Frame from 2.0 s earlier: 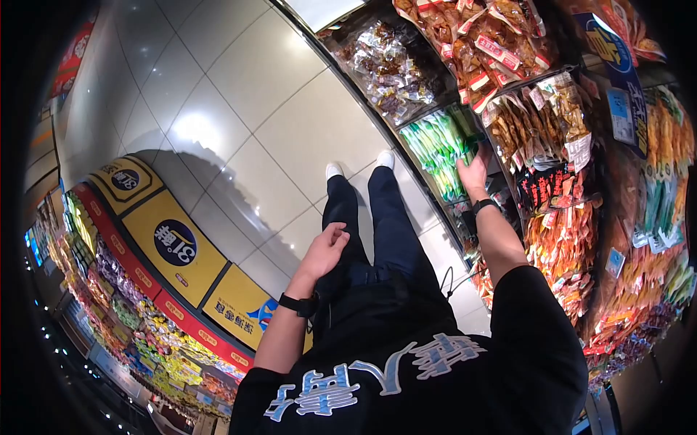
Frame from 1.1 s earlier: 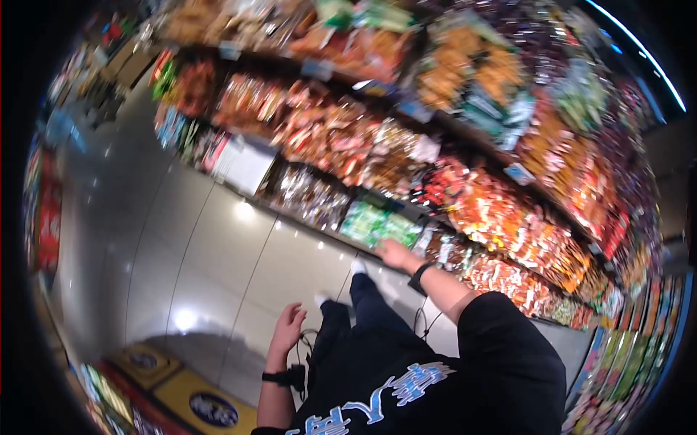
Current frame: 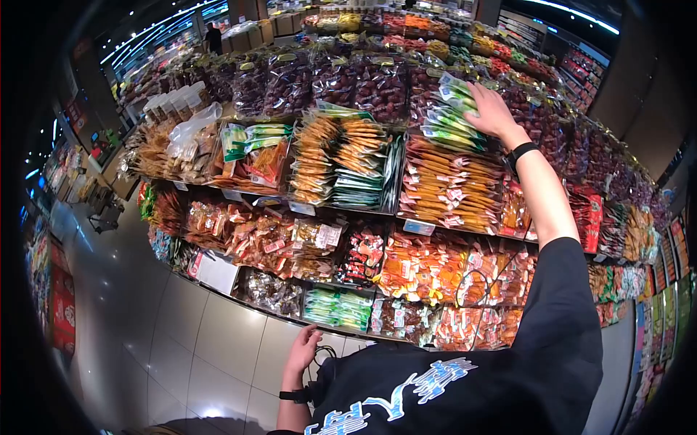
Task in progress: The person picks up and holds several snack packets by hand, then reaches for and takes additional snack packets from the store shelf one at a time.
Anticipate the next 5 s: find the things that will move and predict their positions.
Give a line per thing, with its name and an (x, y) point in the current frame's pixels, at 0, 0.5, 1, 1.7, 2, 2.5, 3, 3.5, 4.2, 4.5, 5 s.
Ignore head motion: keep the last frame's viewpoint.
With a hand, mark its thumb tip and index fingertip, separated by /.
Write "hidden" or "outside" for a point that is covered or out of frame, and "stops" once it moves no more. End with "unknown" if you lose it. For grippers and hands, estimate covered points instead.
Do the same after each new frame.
green and white snack packets: (457, 92) (458, 96) (463, 98) (419, 229) (315, 287) (255, 334) (268, 363) (272, 361) (290, 336) (315, 293) (331, 289)
green and white snack packets: (457, 92) (458, 96) (463, 100) (438, 232) (338, 298) (277, 342) (332, 303) (340, 299) hidden hidden hidden
left hand: (317, 332)/(316, 325) (320, 332)/(319, 326) (325, 328)/(321, 322) (371, 294)/(372, 269) (328, 297)/(343, 286) (266, 345)/(264, 337) (273, 368)/(272, 364) (276, 366)/(276, 363) (293, 354)/(292, 354) (293, 365)/(295, 364) (293, 376)/(294, 376)
right hand: (468, 113)/(470, 82) (468, 112)/(470, 80) (472, 114)/(477, 87) (445, 227)/(431, 203) (336, 291)/(340, 269) (276, 339)/(277, 329) (338, 309)/(343, 299) (347, 298)/(351, 281) (288, 342)/(290, 340) (329, 299)/(324, 287) (343, 293)/(345, 280)

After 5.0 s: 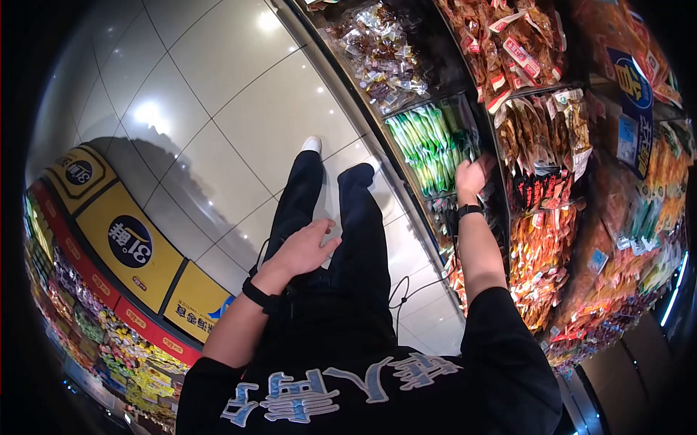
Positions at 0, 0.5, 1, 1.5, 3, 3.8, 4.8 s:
left hand: (337, 239)/(331, 226) (332, 237)/(326, 223) (327, 236)/(320, 221) (335, 231)/(327, 220) (320, 234)/(311, 216) (358, 235)/(350, 205) (498, 278)/(492, 250)
right hand: (470, 161)/(485, 151) (475, 158)/(484, 154) (452, 116)/(462, 108) (430, 122)/(449, 108) (462, 162)/(461, 165) (453, 212)/(452, 210) (661, 281)/(674, 280)

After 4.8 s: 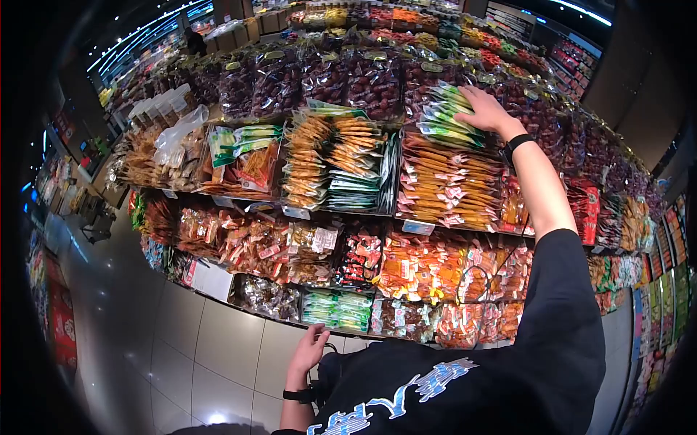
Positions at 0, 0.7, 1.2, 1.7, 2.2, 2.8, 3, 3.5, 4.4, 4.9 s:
green and white snack packets: (450, 103) (448, 100) (449, 97) (468, 86) (482, 194) (357, 322) (319, 353) (275, 378) (313, 285) (321, 288)
green and white snack packets: (450, 103) (448, 100) (449, 97) (466, 87) (464, 192) (328, 342) (293, 370) (248, 401) (266, 401) (262, 398)
left hand: (327, 333)/(323, 326) (340, 330)/(333, 325) (342, 336)/(334, 330) (347, 343)/(338, 336) (385, 310)/(379, 290) (334, 347)/(330, 327) (296, 377)/(295, 358) (249, 407)/(247, 394) (268, 402)/(266, 397) (265, 399)/(263, 395)
right hand: (458, 116)/(461, 85) (459, 116)/(452, 79) (455, 112)/(457, 78) (470, 99)/(481, 76) (481, 183)/(467, 173) (351, 326)/(347, 309) (312, 356)/(306, 343) (271, 377)/(267, 371) (314, 291)/(314, 277) (320, 293)/(323, 279)

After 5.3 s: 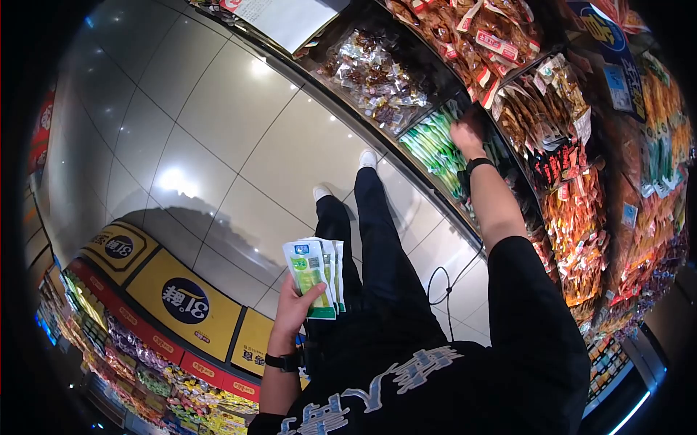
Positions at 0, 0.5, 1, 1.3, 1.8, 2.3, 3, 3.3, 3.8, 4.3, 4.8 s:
green and white snack packets: (313, 276) (314, 272) (316, 273) (316, 271) (319, 270) (320, 269) (321, 269) (330, 265) (354, 250) (456, 184) (471, 126)
right hand: (456, 120)/(474, 106) (454, 117)/(467, 101) (452, 116)/(468, 105) (449, 118)/(468, 104) (454, 117)/(469, 105) (458, 123)/(471, 107) (457, 114)/(466, 109) (457, 110)/(469, 103) (361, 265)/(348, 245) (450, 191)/(462, 173) (474, 130)/(487, 120)

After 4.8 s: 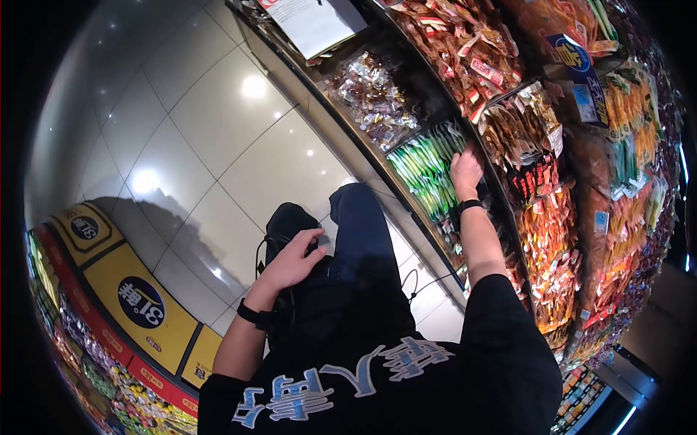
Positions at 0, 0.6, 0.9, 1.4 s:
left hand: (324, 249)/(322, 233) (322, 229)/(321, 214) (321, 223)/(319, 209) (337, 214)/(337, 201)
right hand: (458, 150)/(470, 143) (448, 150)/(462, 135) (453, 148)/(459, 130) (433, 143)/(451, 130)

